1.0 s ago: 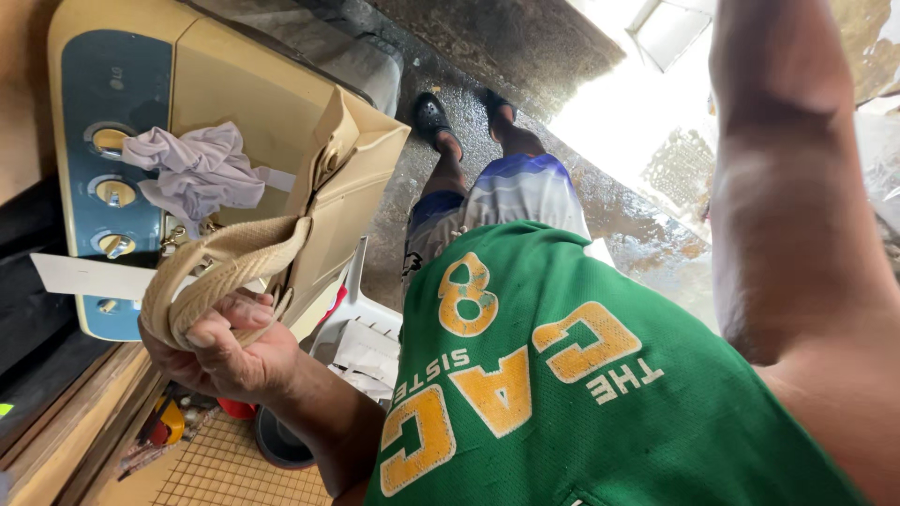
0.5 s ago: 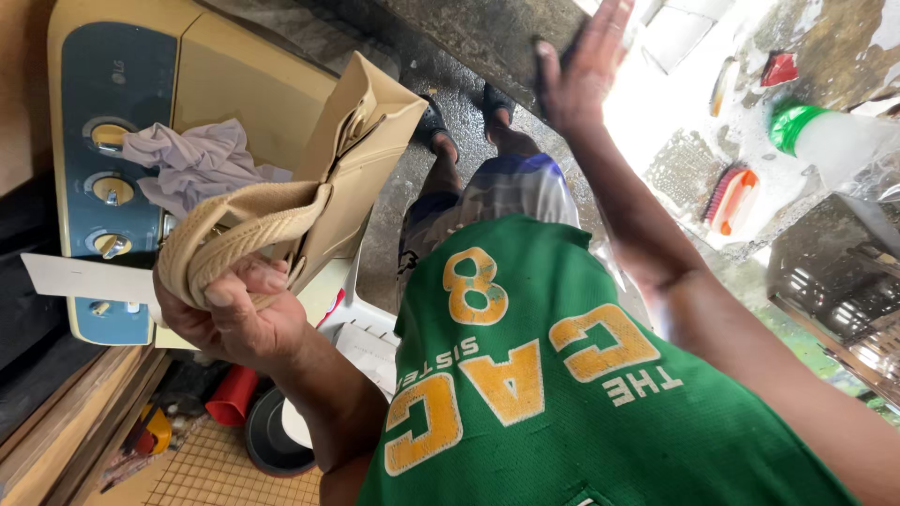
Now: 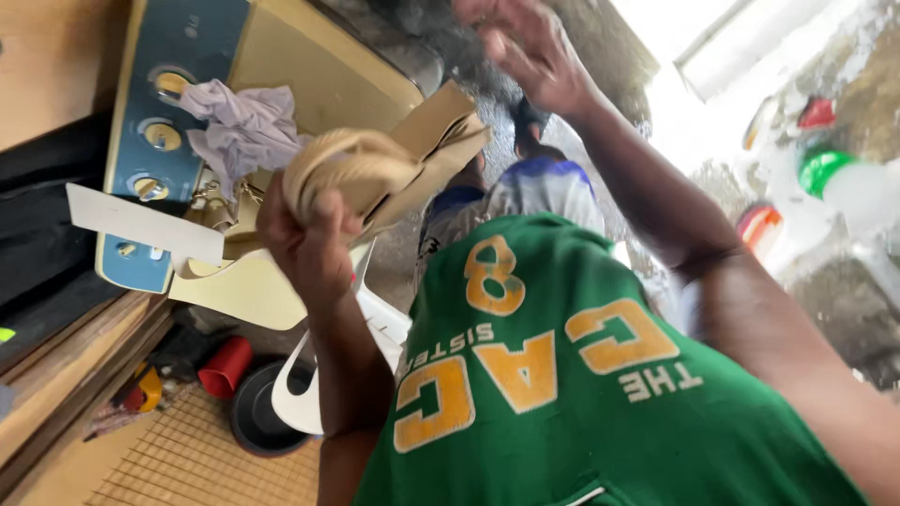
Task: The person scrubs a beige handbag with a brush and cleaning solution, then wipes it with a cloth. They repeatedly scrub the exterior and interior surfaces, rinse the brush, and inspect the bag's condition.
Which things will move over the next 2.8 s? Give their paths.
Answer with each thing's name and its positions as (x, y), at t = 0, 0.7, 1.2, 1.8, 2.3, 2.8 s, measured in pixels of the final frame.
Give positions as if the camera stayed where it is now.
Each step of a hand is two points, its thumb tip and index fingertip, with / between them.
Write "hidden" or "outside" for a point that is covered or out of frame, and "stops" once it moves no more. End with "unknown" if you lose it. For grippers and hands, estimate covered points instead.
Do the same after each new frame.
beige handbag: (401, 157) (486, 187) (480, 208) (486, 192) (483, 163) (474, 151)
left hand: (327, 189)/(326, 173) (508, 71)/(509, 56) (514, 124)/(504, 120) (523, 83)/(521, 92) (504, 79)/(495, 77) (501, 56)/(479, 37)
right hand: (480, 52)/(461, 18) (539, 156)/(523, 159) (536, 177)/(517, 172) (535, 148)/(561, 125) (532, 99)/(541, 106) (514, 91)/(533, 100)

